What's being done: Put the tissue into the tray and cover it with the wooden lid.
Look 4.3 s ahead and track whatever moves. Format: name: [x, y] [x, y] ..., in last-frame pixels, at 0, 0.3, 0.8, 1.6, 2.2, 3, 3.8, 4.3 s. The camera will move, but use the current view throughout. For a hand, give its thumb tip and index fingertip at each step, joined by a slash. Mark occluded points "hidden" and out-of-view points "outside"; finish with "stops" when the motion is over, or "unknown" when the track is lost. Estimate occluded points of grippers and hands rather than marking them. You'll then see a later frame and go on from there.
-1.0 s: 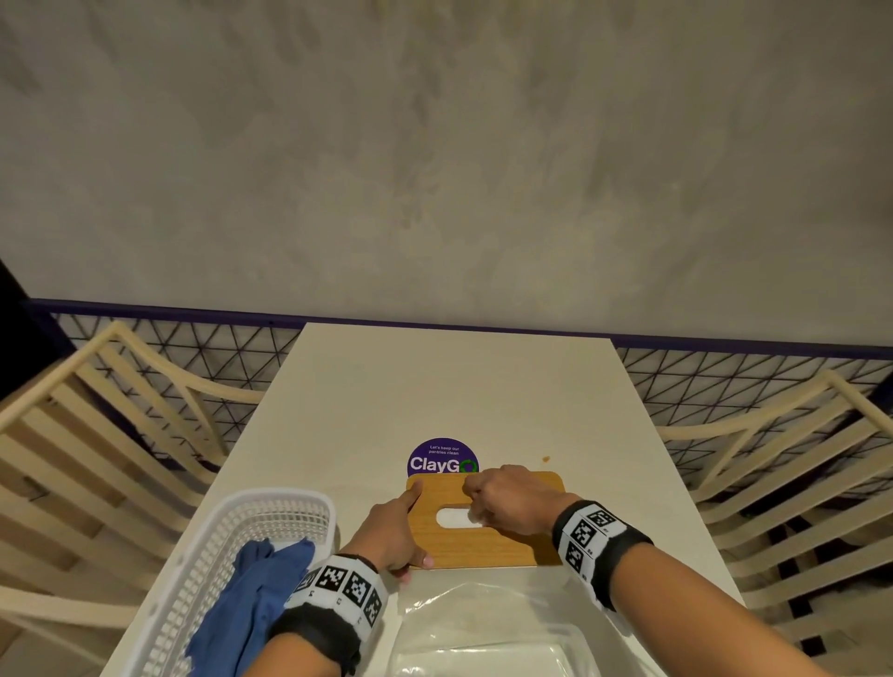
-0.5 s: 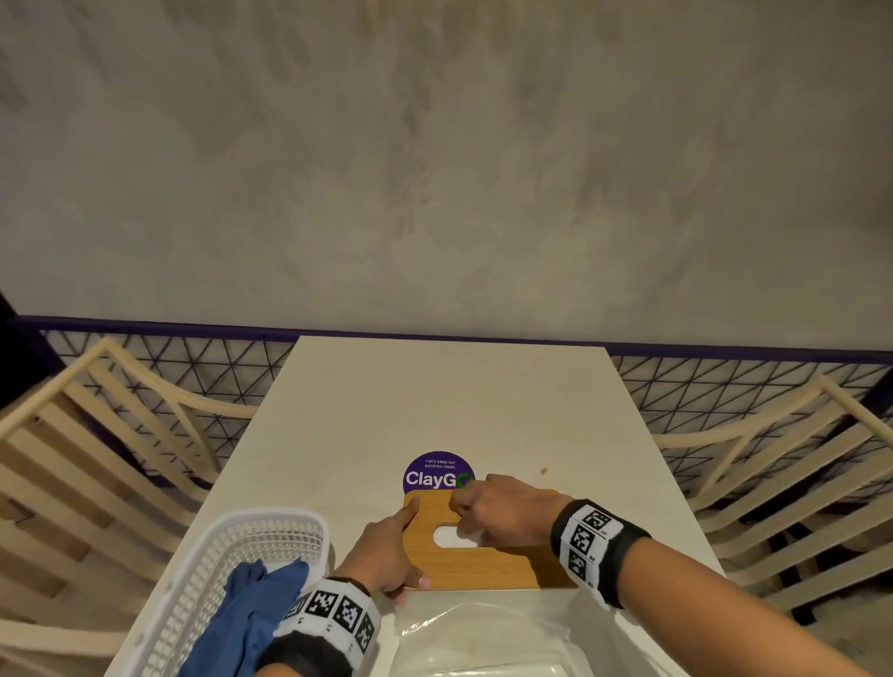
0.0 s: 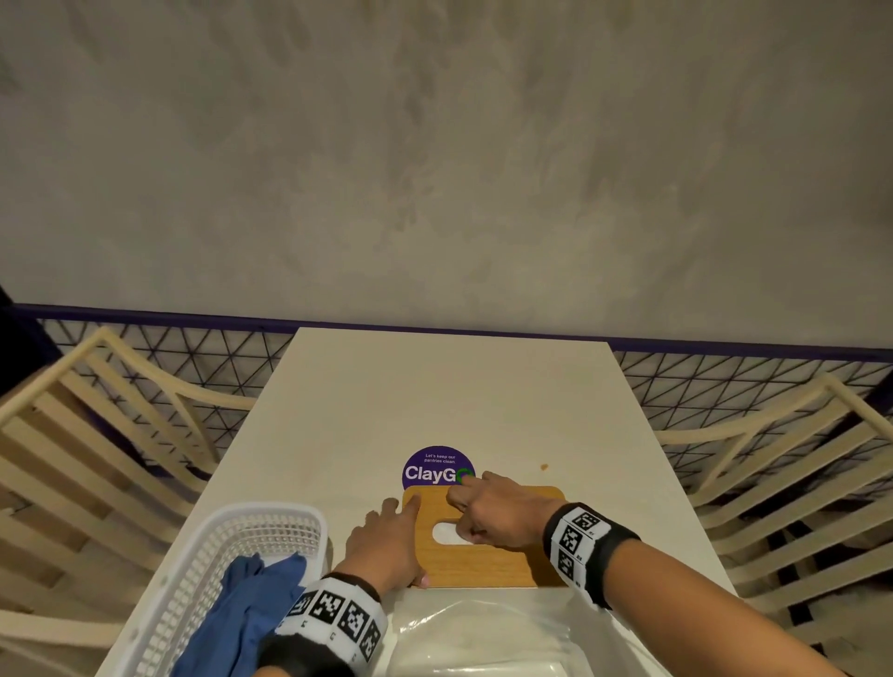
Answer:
white tissue: [452, 533] [456, 534] [482, 540] [486, 538] [491, 536] [482, 533] stops
left hand: [427, 578]/[419, 488] [454, 590]/[445, 488] [453, 594]/[448, 493] [452, 510]/[457, 517] [472, 536]/[475, 505] [461, 513]/[464, 523] [474, 519]/[477, 493] [454, 515]/[460, 491]
right hand: [471, 530]/[481, 538] [472, 532]/[474, 533] [480, 524]/[481, 526] [486, 522]/[493, 515] [501, 502]/[493, 516] [474, 541]/[491, 504] [488, 514]/[485, 516] [512, 522]/[501, 504]

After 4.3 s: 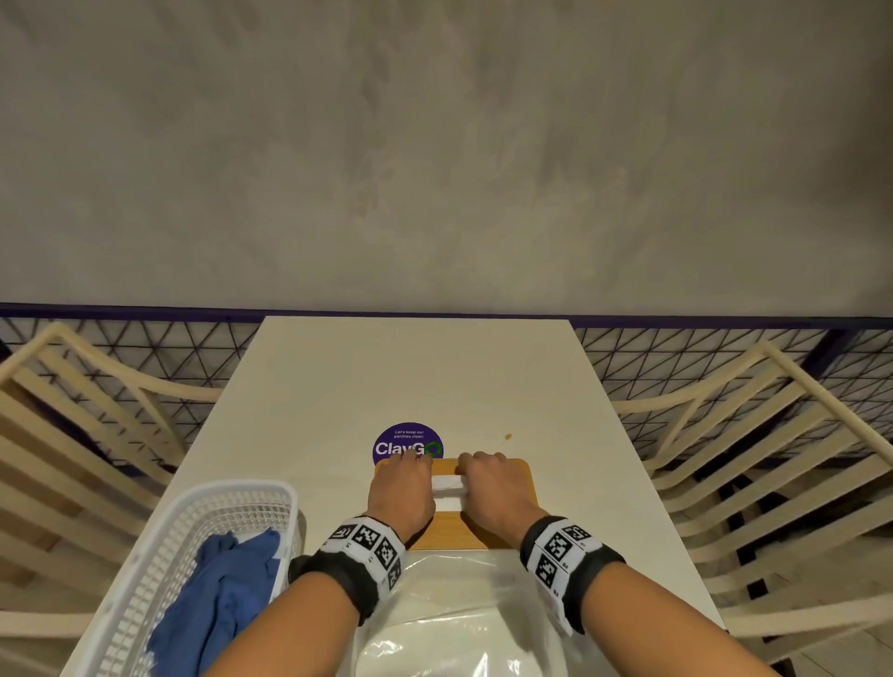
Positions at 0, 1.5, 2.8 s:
left hand: [420, 480]/[425, 459] [399, 481]/[411, 487] [405, 476]/[409, 480]
right hand: [474, 483]/[463, 468] [497, 486]/[490, 500] [501, 484]/[521, 495]

